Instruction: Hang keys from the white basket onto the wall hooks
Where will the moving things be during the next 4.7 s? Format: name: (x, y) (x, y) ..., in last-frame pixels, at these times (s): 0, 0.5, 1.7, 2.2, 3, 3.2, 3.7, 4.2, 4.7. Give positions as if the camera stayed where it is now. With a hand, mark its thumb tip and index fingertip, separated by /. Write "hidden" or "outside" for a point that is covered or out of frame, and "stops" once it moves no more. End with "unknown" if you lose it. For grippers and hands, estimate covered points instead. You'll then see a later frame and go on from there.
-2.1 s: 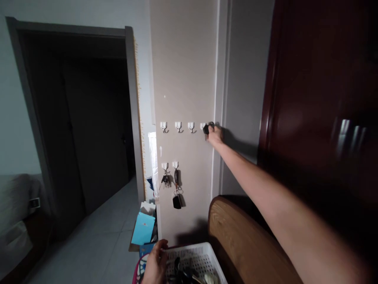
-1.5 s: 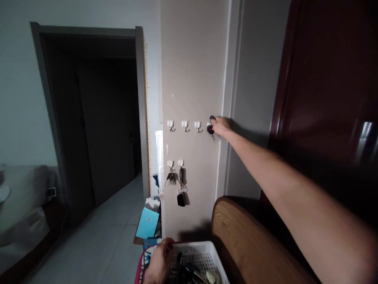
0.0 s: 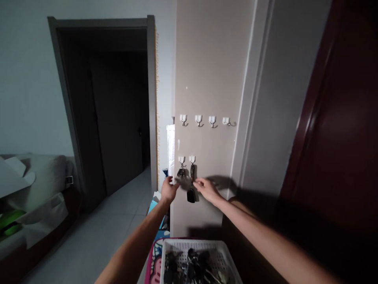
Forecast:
fanned bunch of dark keys: (181, 174) (181, 161) hidden hidden hidden hidden hidden hidden hidden
black fob with clip keychain: (191, 190) (194, 174) hidden hidden hidden hidden hidden hidden hidden
black-headed keys on silver clip: hidden hidden hidden hidden hidden hidden (192, 250) (197, 241) (195, 224)
left hand: (179, 187)/(174, 180) (180, 162)/(179, 163) (178, 260)/(183, 251) (178, 265)/(187, 256) (179, 275)/(191, 273) (180, 275)/(191, 277) (195, 263)/(192, 246) (197, 255)/(195, 245) (191, 227)/(186, 224)
right hand: (194, 188)/(195, 188) (191, 156)/(191, 159) (215, 265)/(209, 260) (211, 266)/(199, 256) (202, 270)/(199, 271) (204, 261)/(198, 260) (198, 244)/(195, 246) (201, 231)/(201, 234) (206, 225)/(203, 226)

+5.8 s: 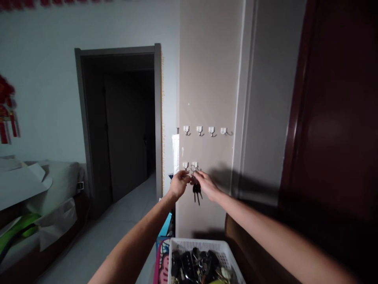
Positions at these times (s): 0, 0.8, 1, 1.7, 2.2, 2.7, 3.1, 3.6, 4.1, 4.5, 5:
black-headed keys on silver clip: (196, 184) (187, 148) stops
dark key bunch on silver carabiner: hidden hidden hidden hidden hidden hidden hidden (205, 238) (207, 232) (204, 171) (199, 148)
left hand: (189, 178)/(190, 174) (182, 174)/(182, 168) (186, 217)/(188, 209) (193, 270)/(198, 257) (193, 266)/(196, 254) (196, 248)/(196, 237) (189, 269)/(195, 266) (204, 229)/(204, 221) (203, 211)/(203, 203) (198, 196)/(200, 188) (189, 199)/(191, 192)
right hand: (194, 173)/(191, 176) (188, 144)/(188, 147) (199, 178)/(197, 176) (218, 283)/outside (225, 280)/outside (210, 269)/(203, 263) (213, 279)/(204, 268) (203, 241)/(201, 245) (207, 218)/(203, 222) (203, 161)/(201, 163) (200, 138)/(198, 139)

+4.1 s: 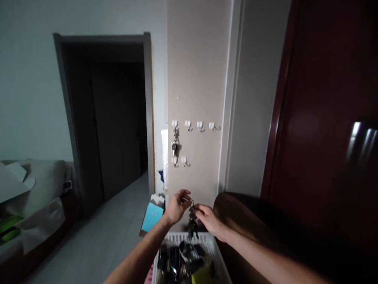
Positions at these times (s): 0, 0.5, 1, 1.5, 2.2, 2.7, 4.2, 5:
dark key bunch on silver carabiner: (193, 221) (191, 164) (188, 141) stops
key bunch with yellow-green fob: (202, 275) (202, 275) (202, 275) (202, 275) (202, 275) (202, 275) (196, 269) (196, 270)
left hand: (190, 202)/(190, 195) (185, 188)/(187, 180) (177, 192)/(179, 185) (180, 219)/(183, 211) (178, 260)/(185, 250) (182, 261)/(186, 253) (181, 247)/(183, 239) (166, 264)/(172, 259)
right hand: (193, 208)/(189, 213) (191, 154)/(189, 156) (189, 131)/(187, 133) (189, 144)/(187, 144) (200, 259)/(196, 258) (198, 237)/(194, 237) (202, 251)/(198, 252) (203, 255)/(198, 253)

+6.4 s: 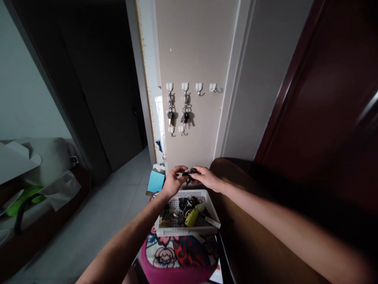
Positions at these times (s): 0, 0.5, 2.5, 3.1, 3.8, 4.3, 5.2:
black keys on a small ring: (188, 174) (187, 174) (201, 101) stops
left hand: (186, 178)/(187, 171) (185, 170)/(186, 170) (188, 149)/(188, 146) (182, 165)/(183, 161) (167, 206)/(174, 203) (164, 214)/(173, 212) (176, 196)/(180, 191)
right hand: (190, 175)/(190, 175) (195, 172)/(192, 168) (203, 94)/(201, 96) (205, 109)/(203, 108) (195, 213)/(189, 209) (201, 224)/(195, 217) (197, 204)/(190, 203)

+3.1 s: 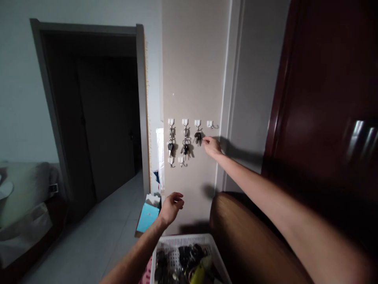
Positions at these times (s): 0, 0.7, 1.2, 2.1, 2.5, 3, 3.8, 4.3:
black keys on a larger ring: hidden hidden hidden (183, 259) (187, 237) (200, 236) (214, 134) hidden
key bunch with yellow-green fob: (198, 275) (198, 275) (196, 283) (199, 276) (207, 278) (207, 278) hidden hidden
left hand: (183, 202)/(183, 197) (164, 261)/(171, 256) (159, 275)/(170, 270) (176, 245)/(180, 238) (183, 229)/(181, 219) (180, 229)/(178, 220) (186, 215)/(187, 210) (181, 223)/(183, 218)
right hand: (203, 142)/(202, 140) (200, 273)/(192, 266) outside/(200, 278) (201, 258)/(192, 255) (190, 240)/(190, 243) (195, 221)/(194, 225) (214, 126)/(213, 128) unknown

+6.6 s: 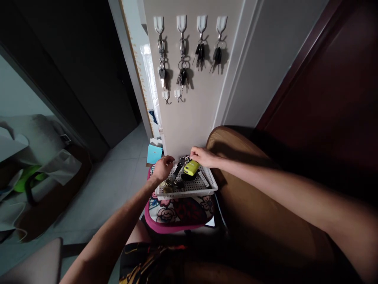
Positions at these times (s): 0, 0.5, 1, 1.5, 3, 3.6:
key bunch with yellow-green fob: (191, 167) (192, 160) (189, 186) (195, 182) stops
left hand: (171, 165)/(174, 162) (176, 180)/(180, 179) (169, 173)/(170, 174) (171, 172)/(171, 175) (174, 179)/(176, 179) (176, 177)/(179, 176)
right hand: (191, 158)/(192, 158) (194, 150)/(195, 151) (190, 176)/(191, 176) (193, 168)/(189, 169) (197, 168)/(193, 168) (190, 167)/(186, 166)

